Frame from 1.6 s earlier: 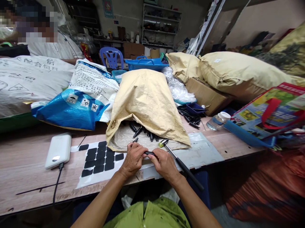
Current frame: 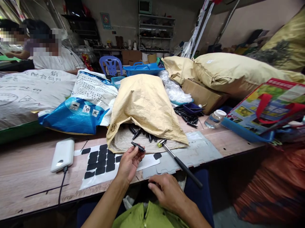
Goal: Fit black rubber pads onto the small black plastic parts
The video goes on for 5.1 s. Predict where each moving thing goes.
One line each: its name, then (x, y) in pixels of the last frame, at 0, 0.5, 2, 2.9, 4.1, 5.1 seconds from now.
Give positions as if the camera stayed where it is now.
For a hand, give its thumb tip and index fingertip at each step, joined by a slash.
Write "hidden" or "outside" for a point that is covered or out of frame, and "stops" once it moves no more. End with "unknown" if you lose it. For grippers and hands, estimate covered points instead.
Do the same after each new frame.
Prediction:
small mallet with yellow tip and black handle: (178, 161) (178, 161) (156, 155) (169, 155) (177, 161) (177, 161)
small black plastic part: (138, 147) (148, 156) (143, 148) (144, 147) (147, 151) hidden
left hand: (140, 146)/(139, 145) (150, 153)/(149, 156) (146, 150)/(145, 147) (144, 147)/(146, 146) (145, 151)/(145, 153) (138, 140)/(137, 136)
right hand: (151, 184)/(149, 185) (151, 162)/(151, 156) (158, 156)/(155, 156) (161, 151)/(161, 146) (145, 153)/(149, 153) (159, 193)/(160, 190)

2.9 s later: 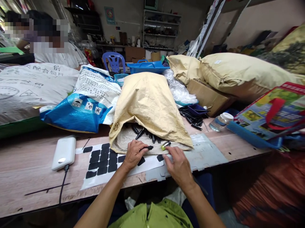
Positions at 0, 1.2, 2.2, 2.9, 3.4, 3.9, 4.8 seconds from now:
small mallet with yellow tip and black handle: (174, 158) (182, 165) stops
small black plastic part: hidden hidden (141, 133) (144, 140) (150, 153) stops
left hand: (147, 148)/(150, 147) (148, 152)/(148, 155) (141, 140)/(140, 136) (144, 142)/(144, 140) (152, 155)/(152, 151) (154, 158)/(152, 154) (149, 156)/(152, 154)
right hand: (166, 154)/(165, 148) (148, 154)/(152, 155) (163, 197)/(163, 194) (159, 196)/(159, 194) (157, 158)/(157, 151) (154, 160)/(155, 157) (151, 160)/(154, 160)

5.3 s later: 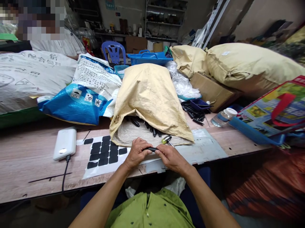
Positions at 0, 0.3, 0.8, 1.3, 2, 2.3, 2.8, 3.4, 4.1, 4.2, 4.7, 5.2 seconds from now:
small mallet with yellow tip and black handle: (179, 154) (179, 154) (179, 154) (179, 154) (179, 154) (179, 154) (179, 154) (178, 151) (160, 151) (161, 150) (171, 148) (179, 151)
small black plastic part: (152, 149) (152, 148) (151, 148) (152, 149) (148, 149) (149, 147) (151, 149) (147, 142) stops
left hand: (151, 151)/(154, 149) (150, 149)/(153, 148) (152, 149)/(154, 148) (153, 151)/(153, 147) (151, 150)/(151, 149) (150, 149)/(151, 145) (151, 152)/(151, 146) (147, 144)/(148, 140) (149, 145)/(149, 141) (149, 145)/(149, 142) stops
right hand: (156, 151)/(157, 155) (154, 151)/(159, 156) (156, 149)/(153, 147) (155, 152)/(153, 149) (153, 150)/(154, 153) (152, 155)/(151, 147) (154, 152)/(153, 150) (174, 150)/(175, 149) (161, 149)/(158, 150) (160, 149)/(157, 150) (168, 146)/(168, 146) (172, 146)/(173, 144)

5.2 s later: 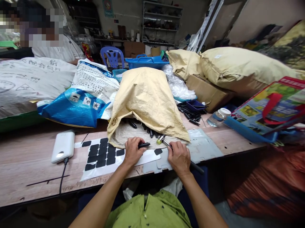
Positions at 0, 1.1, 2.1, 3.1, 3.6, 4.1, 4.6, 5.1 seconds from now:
small mallet with yellow tip and black handle: (176, 151) (176, 150) (167, 148) (171, 149) (178, 155) stops
small black plastic part: (132, 125) (134, 126) (144, 142) (144, 141) (145, 143) (146, 144) stops
left hand: (145, 147)/(145, 145) (136, 132)/(139, 127) (146, 145)/(146, 141) (145, 143)/(146, 140) (145, 144)/(147, 142) (144, 144)/(147, 143) stops
right hand: (169, 147)/(170, 145) (170, 147)/(170, 146) (166, 146)/(164, 144) (168, 146)/(165, 143) (153, 146)/(152, 139) (147, 145)/(149, 146) (144, 147)/(148, 148) (144, 147)/(149, 148)

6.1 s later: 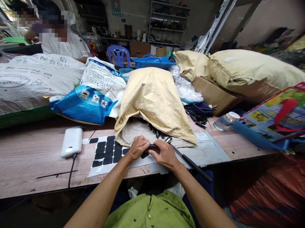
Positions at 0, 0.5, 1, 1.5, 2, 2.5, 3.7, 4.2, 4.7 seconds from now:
small mallet with yellow tip and black handle: (185, 157) (185, 157) (185, 157) (185, 157) (185, 157) (185, 157) (179, 152) (166, 149) (159, 152)
small black plastic part: (152, 147) (156, 149) (154, 149) (166, 188) hidden hidden hidden hidden hidden
small black plastic part: hidden hidden hidden hidden hidden (150, 134) (148, 143) stops
left hand: (150, 142)/(146, 152) (152, 146)/(153, 149) (153, 146)/(148, 153) (153, 143)/(154, 144) (157, 137)/(154, 137) (153, 139)/(150, 143) (149, 145)/(148, 141) stops
right hand: (150, 150)/(154, 149) (154, 151)/(159, 154) (155, 150)/(157, 153) (164, 193)/(166, 192) (161, 190)/(158, 179) (160, 193)/(159, 194) (178, 151)/(179, 151) (166, 148)/(163, 149) (160, 150)/(158, 153)

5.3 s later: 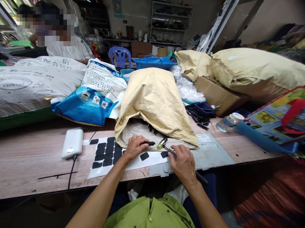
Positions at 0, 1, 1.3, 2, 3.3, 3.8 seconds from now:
small mallet with yellow tip and black handle: (174, 154) (180, 160) (180, 160) (180, 160) (178, 157) (170, 154)
small black plastic part: (148, 144) (149, 146) (151, 150) hidden hidden hidden
right hand: (171, 152)/(170, 148) (150, 147)/(153, 149) (152, 154)/(156, 156) (161, 191)/(160, 186) (176, 156)/(175, 157) (169, 153)/(166, 154)

